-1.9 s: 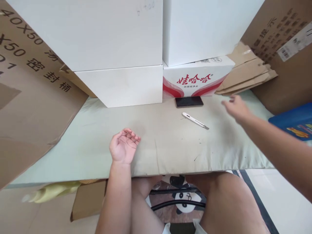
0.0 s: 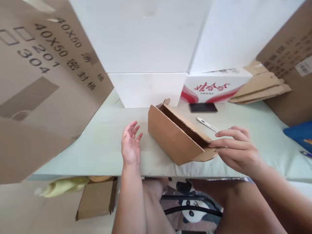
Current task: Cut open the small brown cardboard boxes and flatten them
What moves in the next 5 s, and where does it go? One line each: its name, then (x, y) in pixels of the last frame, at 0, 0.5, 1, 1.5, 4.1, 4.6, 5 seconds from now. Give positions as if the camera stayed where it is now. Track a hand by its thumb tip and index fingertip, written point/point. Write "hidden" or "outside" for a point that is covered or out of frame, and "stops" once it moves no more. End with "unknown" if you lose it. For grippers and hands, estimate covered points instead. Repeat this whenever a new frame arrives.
small brown cardboard box: (179, 135) (296, 147) (285, 145) (261, 137) (246, 130) (248, 131) (264, 133)
left hand: (126, 132)/(132, 124) (184, 119)/(177, 119) (187, 125)/(176, 127) (188, 127)/(177, 128) unknown
right hand: (215, 147)/(214, 157) (257, 177)/(248, 178) (241, 169)/(239, 181) (257, 132)/(237, 128) (225, 135)/(218, 117) (219, 136)/(213, 123) (227, 138)/(220, 127)

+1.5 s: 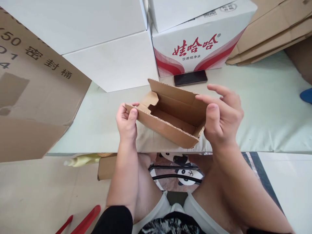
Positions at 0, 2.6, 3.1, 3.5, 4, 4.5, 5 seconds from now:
small brown cardboard box: (171, 114) (183, 105) (178, 106) (183, 107) (196, 104) (197, 106) (185, 107)
right hand: (208, 105)/(193, 102) (185, 112)/(187, 90) (183, 113)/(181, 98) (192, 115)/(183, 103) (191, 114)/(178, 95) (188, 113)/(178, 89) (180, 116)/(172, 102)

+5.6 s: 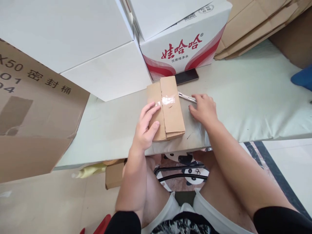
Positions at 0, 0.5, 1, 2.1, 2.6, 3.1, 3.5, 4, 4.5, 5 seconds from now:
small brown cardboard box: (166, 109) (168, 113) (173, 114) (172, 113) stops
white utility knife: (189, 98) (199, 84) (225, 113) (215, 112) (213, 121) (206, 124) (208, 126) (210, 127) (213, 128) (224, 122)
left hand: (159, 123)/(161, 107) (166, 129)/(168, 113) (176, 132)/(177, 116) (173, 132)/(179, 118) (174, 131)/(178, 118) (173, 132)/(178, 118) (173, 131)/(178, 119) (172, 132)/(177, 118) (172, 130)/(168, 111) (172, 130)/(169, 111)
right hand: (192, 104)/(191, 96) (197, 97)/(197, 93) (189, 98)/(183, 107) (177, 104)/(179, 105) (180, 113)/(179, 109) (178, 115)/(179, 112) (179, 116)/(180, 113) (180, 119)/(181, 116) (180, 119)/(181, 117) (187, 113)/(187, 111)

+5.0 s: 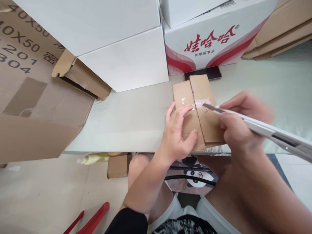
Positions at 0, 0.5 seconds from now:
white utility knife: (263, 129) (235, 109)
left hand: (197, 131)/(197, 109) (201, 157)/(200, 129)
right hand: (221, 114)/(222, 112) (214, 103)/(220, 93)

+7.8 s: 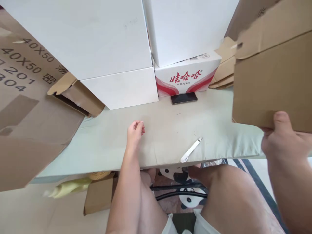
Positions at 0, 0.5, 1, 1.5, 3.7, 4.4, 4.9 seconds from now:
small brown cardboard box: (275, 72) (243, 54) (231, 72) stops
small brown cardboard box: (77, 95) (77, 95) (77, 95) (77, 95) (137, 138) (131, 133) (135, 129)
left hand: (144, 121)/(142, 126) (145, 120)/(144, 125) (136, 120)/(137, 126) (98, 128)/(101, 131) unknown
right hand: (270, 113)/(293, 107) (224, 76)/(230, 76) (194, 120)/(194, 121) (91, 116)/(82, 113) (168, 130)/(154, 127) (160, 139)/(146, 126) (155, 150)/(145, 134)

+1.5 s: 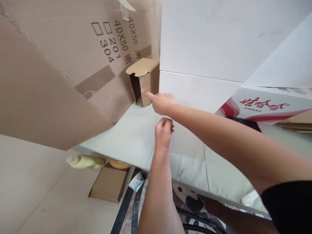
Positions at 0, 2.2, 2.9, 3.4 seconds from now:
small brown cardboard box: (145, 81) (210, 149) (195, 139) (193, 135)
right hand: (157, 104)/(148, 97) (295, 165)/(272, 152) (258, 167)/(250, 146) (247, 177)/(233, 151)

